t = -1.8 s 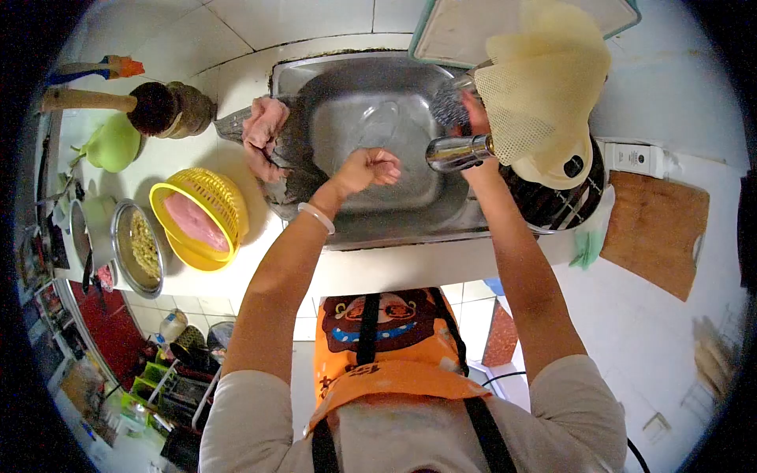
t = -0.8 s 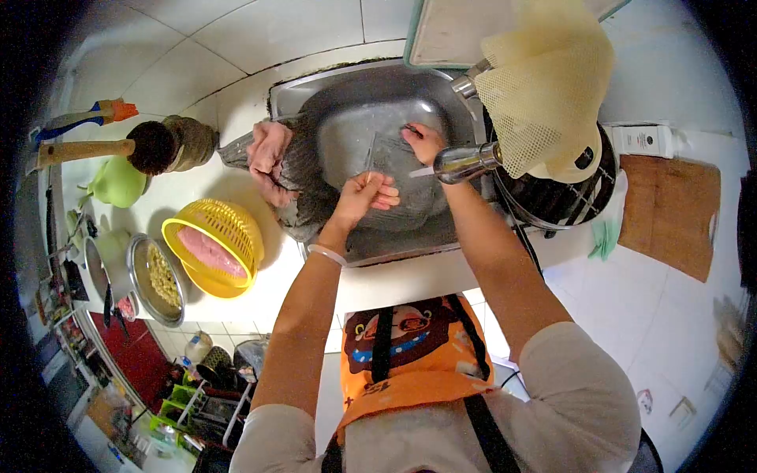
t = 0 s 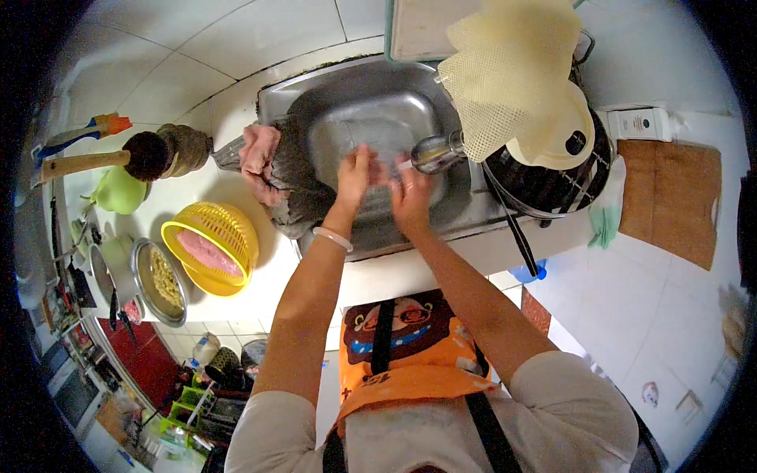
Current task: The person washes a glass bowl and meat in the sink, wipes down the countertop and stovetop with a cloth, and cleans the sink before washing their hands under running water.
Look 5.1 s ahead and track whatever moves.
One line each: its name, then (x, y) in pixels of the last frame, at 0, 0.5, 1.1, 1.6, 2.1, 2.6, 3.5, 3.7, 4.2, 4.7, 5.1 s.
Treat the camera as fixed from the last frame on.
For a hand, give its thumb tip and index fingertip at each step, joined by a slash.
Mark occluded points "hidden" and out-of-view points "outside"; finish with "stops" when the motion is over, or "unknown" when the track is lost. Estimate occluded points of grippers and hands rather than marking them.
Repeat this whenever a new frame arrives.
clear ribbed glass bowl: (376, 171) (384, 162) (378, 164) (381, 164) (389, 161) stops
steel wool scrubber: (417, 129) (426, 128) (410, 155) hidden hidden hidden (413, 150) (389, 161) (355, 157) (393, 190) (390, 187)
left hand: (365, 146)/(376, 155) (374, 166)/(375, 167) (381, 214)/(388, 202) (343, 175)/(352, 191) (349, 169)/(341, 174) (349, 164)/(338, 156) (347, 163)/(339, 152) stops
right hand: (396, 181)/(403, 162) (424, 130)/(428, 121) (407, 139)/(409, 135) (349, 189)/(352, 182) (352, 194)/(354, 188) (399, 169)/(397, 159) (421, 138)/(423, 137) (392, 167)/(407, 155) (365, 157)/(366, 151) (398, 173)/(394, 170) (395, 180)/(389, 174)

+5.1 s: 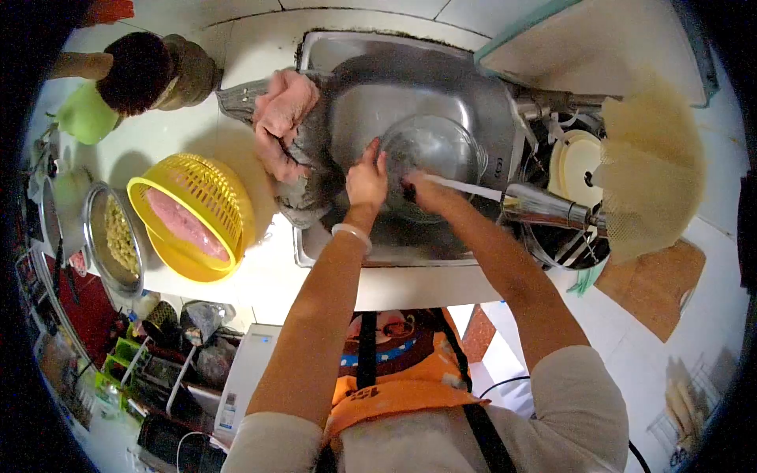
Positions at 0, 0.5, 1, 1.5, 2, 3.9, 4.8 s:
clear ribbed glass bowl: (431, 167) (426, 168) (428, 164) (430, 165) (428, 198) (429, 187) (461, 185)
steel wool scrubber: (408, 187) (478, 148) hidden hidden hidden hidden hidden
left hand: (381, 152)/(375, 137) (377, 159)/(371, 147) (378, 162)/(368, 148) (379, 184)/(379, 183) (452, 179)/(453, 149) (350, 161)/(366, 177) (450, 179)/(444, 188)
right hand: (416, 181)/(410, 172) (461, 148)/(478, 143) (465, 171)/(457, 172) (390, 207)/(394, 179) (455, 184)/(441, 182) (467, 164)/(458, 154) (483, 163)/(465, 156)

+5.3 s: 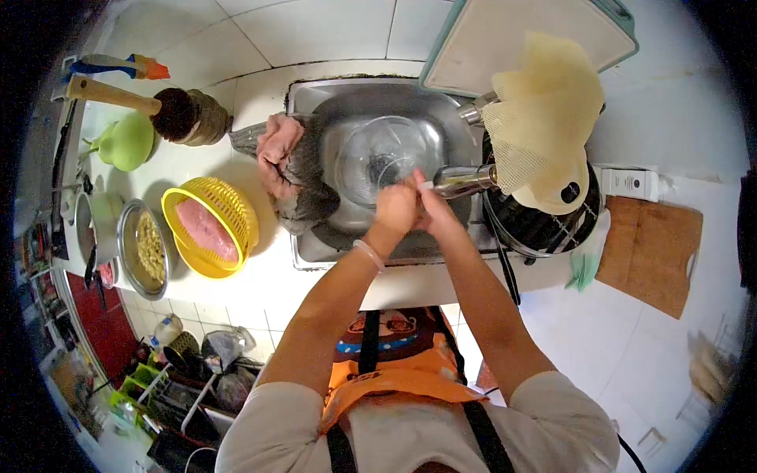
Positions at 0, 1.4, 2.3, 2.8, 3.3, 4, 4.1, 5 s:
clear ribbed glass bowl: (384, 163) (388, 172) (378, 171) (382, 184) (394, 192) (394, 192) (392, 192) (402, 187)
left hand: (413, 193)/(410, 188) (363, 203)/(339, 182) (355, 196)/(327, 178) (359, 209)/(358, 206) (370, 222)/(366, 213) (374, 220)/(366, 212) (373, 220)/(366, 215) (419, 194)/(418, 165)
right hand: (422, 172)/(408, 183) (420, 190)/(416, 189) (385, 162)/(382, 151) (386, 134)/(380, 138) (357, 192)/(358, 196) (356, 195)/(360, 189) (367, 180)/(372, 176) (429, 184)/(413, 184)

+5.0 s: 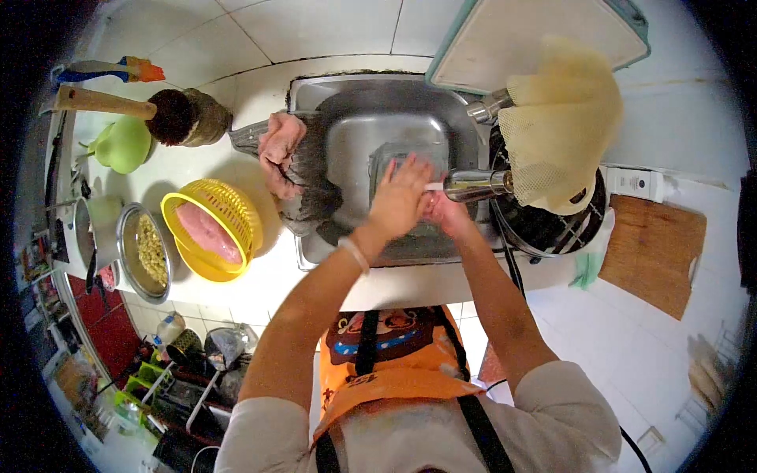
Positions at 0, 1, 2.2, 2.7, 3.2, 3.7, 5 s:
clear ribbed glass bowl: (409, 187) (386, 205) (404, 187) (407, 194) (396, 181) (385, 178) (402, 174)
left hand: (426, 195)/(425, 165) (411, 204)/(393, 172) (427, 169)/(428, 150) (359, 164)/(381, 169) (338, 177)/(356, 169) (346, 181)/(358, 183) (413, 238)/(414, 220)
right hand: (436, 183)/(419, 182) (425, 176)/(396, 179) (432, 192)/(423, 194) (459, 195)/(442, 195) (455, 183)/(437, 176) (421, 184)/(398, 187) (438, 208)/(432, 202)

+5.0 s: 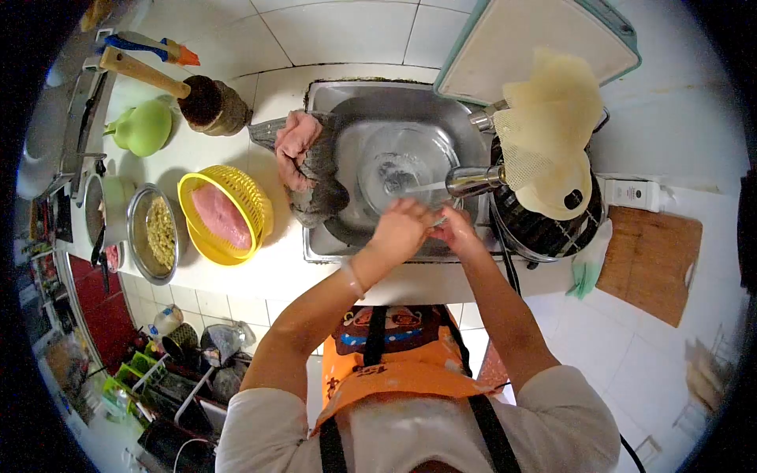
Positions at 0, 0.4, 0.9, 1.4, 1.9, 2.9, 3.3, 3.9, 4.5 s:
clear ribbed glass bowl: (408, 174) (397, 173) (406, 181) (412, 189) (415, 190) (406, 187) (392, 172) (369, 200) (359, 234)
left hand: (415, 232)/(417, 215) (374, 208)/(369, 193) (380, 215)/(358, 193) (381, 216)/(366, 193) (385, 214)/(380, 200) (384, 211)/(380, 210) (371, 191)/(365, 193) (288, 213)/(322, 196) (248, 281)/(241, 223)
right hand: (439, 208)/(434, 203) (432, 206)/(437, 192) (409, 168)/(414, 151) (406, 222)/(408, 220) (402, 208)/(402, 208) (442, 182)/(437, 173) (388, 225)/(385, 217) (441, 204)/(407, 203) (472, 217)/(439, 218)

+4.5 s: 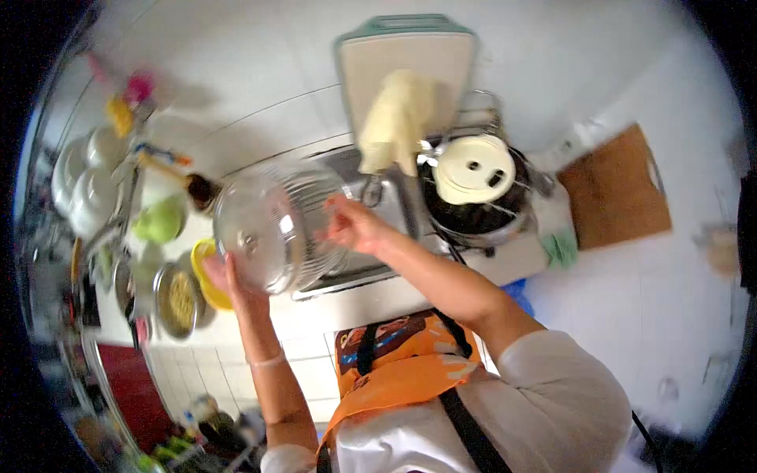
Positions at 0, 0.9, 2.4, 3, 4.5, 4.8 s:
clear ribbed glass bowl: (280, 226) (361, 285) (482, 138) (483, 141) (463, 151) (463, 151)
left hand: (224, 259)/(224, 240) (310, 323)/(336, 297) (470, 115)/(453, 132) (457, 123)/(441, 138) (298, 373)/(290, 363) (267, 388)/(265, 378)
right hand: (339, 197)/(327, 208) (414, 291)/(409, 283) (515, 122)/(505, 134) (524, 130)/(515, 137) (343, 291)/(340, 277) (313, 327)/(312, 310)

